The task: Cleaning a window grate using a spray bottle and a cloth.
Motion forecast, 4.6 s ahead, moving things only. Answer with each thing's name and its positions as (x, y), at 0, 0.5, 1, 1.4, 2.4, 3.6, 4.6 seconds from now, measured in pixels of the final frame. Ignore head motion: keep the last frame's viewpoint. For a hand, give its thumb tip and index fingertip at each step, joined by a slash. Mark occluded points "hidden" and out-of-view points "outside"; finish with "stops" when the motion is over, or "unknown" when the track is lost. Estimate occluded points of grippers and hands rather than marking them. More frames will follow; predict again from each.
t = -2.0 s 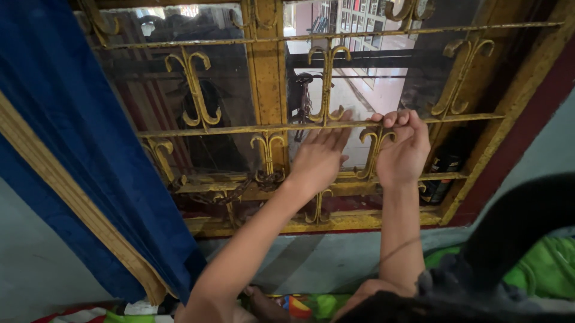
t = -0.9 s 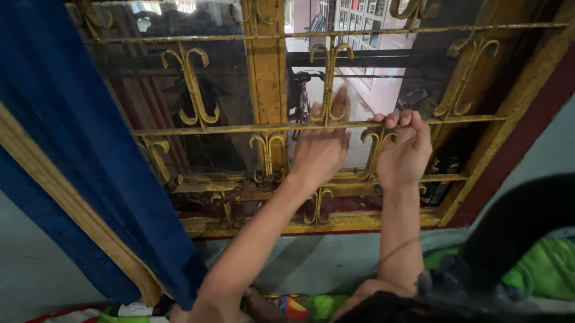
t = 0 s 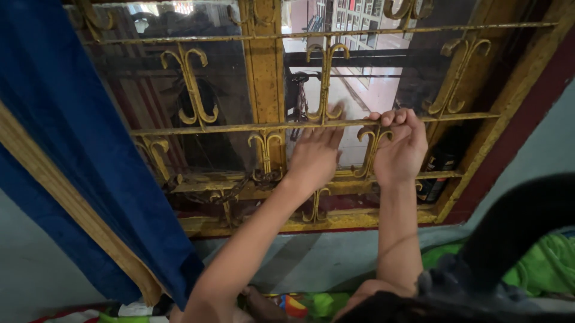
crumpled white wiping cloth: (334, 112) (325, 107) (316, 101) (365, 107) (310, 94) (347, 111) (319, 114)
left hand: (339, 149)/(342, 111) (345, 158)/(331, 128) (346, 133)/(332, 98) (348, 141)/(365, 112) (333, 125)/(327, 91) (338, 144)/(349, 116) (334, 141)/(328, 103)
right hand: (412, 112)/(402, 123) (413, 111)/(402, 123) (412, 111)/(400, 121) (412, 111)/(400, 123) (410, 111)/(397, 123) (404, 111)/(393, 122) (404, 97)/(371, 105)

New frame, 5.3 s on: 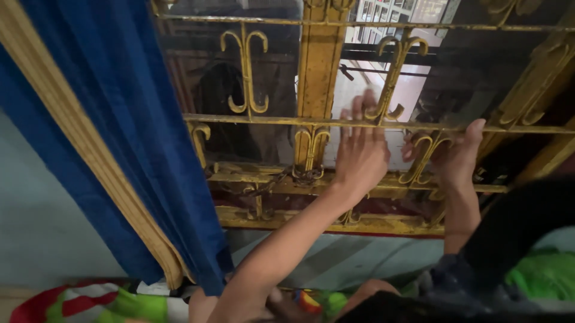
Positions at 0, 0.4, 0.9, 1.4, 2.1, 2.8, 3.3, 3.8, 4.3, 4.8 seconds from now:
crumpled white wiping cloth: (370, 97) (405, 109) (417, 118) (366, 134) (418, 60) (397, 98) (408, 104) (414, 98) (430, 98) (429, 101)
left hand: (376, 144)/(379, 100) (392, 148)/(403, 116) (391, 150)/(412, 118) (384, 161)/(379, 133) (418, 103)/(420, 58) (372, 132)/(403, 107) (382, 136)/(405, 99) (389, 137)/(404, 94) (397, 146)/(411, 116) (395, 145)/(412, 99)
right hand: (479, 121)/(416, 134) (485, 124)/(415, 142) (474, 133)/(418, 146) (473, 133)/(421, 147) (466, 133)/(421, 146) (466, 134)/(422, 147) (483, 121)/(423, 123) (505, 116)/(424, 111) (524, 123)/(433, 108) (510, 119)/(449, 113)

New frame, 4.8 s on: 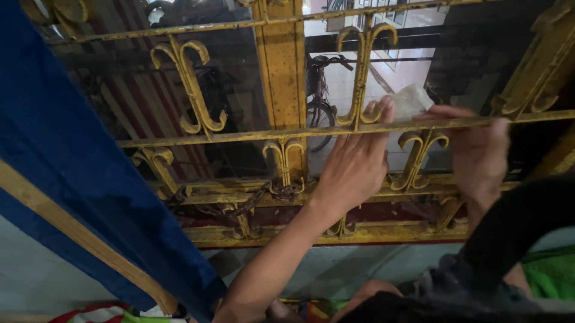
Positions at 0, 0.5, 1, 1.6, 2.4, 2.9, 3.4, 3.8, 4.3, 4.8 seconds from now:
crumpled white wiping cloth: (409, 102) (412, 96) (395, 107) (402, 107) (390, 107) (414, 98) (381, 93) (355, 147) (411, 83) (392, 91)
left hand: (377, 153)/(386, 103) (378, 152)/(388, 102) (378, 150)/(384, 101) (379, 156)/(386, 100) (382, 166)/(379, 118) (368, 160)/(354, 170) (363, 157)/(349, 166) (363, 157)/(348, 163) (363, 159)/(348, 170) (364, 157)/(351, 165)
right hand: (504, 116)/(434, 112) (428, 125)/(429, 102) (393, 150)/(390, 124) (399, 146)/(397, 109) (397, 140)/(388, 118) (411, 133)/(420, 88) (384, 125)/(378, 92) (366, 155)/(353, 136) (409, 105)/(408, 78) (392, 116)/(383, 92)

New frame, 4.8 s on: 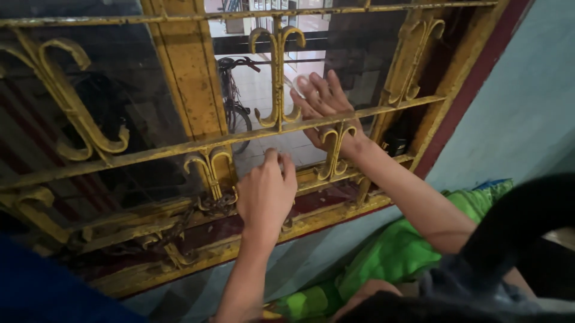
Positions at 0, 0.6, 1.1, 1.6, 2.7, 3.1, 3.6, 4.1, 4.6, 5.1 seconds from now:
crumpled white wiping cloth: (301, 90) (302, 92) (301, 93) (302, 95) (300, 96) (300, 105) (300, 101) (322, 82) (343, 75) (317, 83)
left hand: (287, 155)/(276, 165) outside/(360, 301) outside/(356, 313) outside (298, 164)/(286, 169) (299, 164)/(285, 173) (300, 165)/(288, 175) (298, 166)/(286, 174) stops
right hand: (305, 113)/(294, 91) (305, 121)/(294, 95) (307, 121)/(293, 98) (307, 124)/(296, 98) (306, 122)/(298, 102) (304, 132)/(290, 118) (303, 135)/(294, 125) (311, 118)/(311, 84) (330, 97)/(350, 60) (317, 114)/(319, 78)

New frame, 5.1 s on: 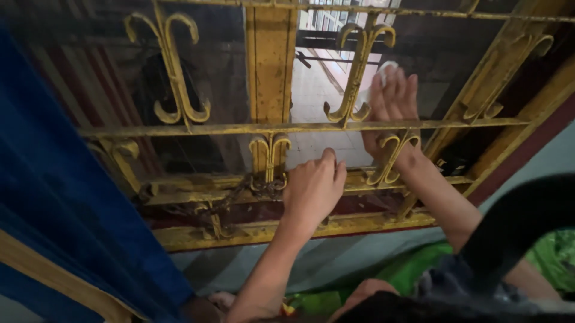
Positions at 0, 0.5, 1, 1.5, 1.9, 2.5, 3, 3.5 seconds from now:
crumpled white wiping cloth: (379, 81) (343, 106) (334, 120) (321, 120) (326, 101) (384, 73) (386, 70) (322, 115)
right hand: (372, 113)/(383, 76) (350, 131)/(335, 108) (344, 139)/(329, 121) (329, 138)/(314, 123) (333, 121)/(317, 105) (384, 93)/(388, 52) (383, 89)/(393, 48) (331, 138)/(316, 118)

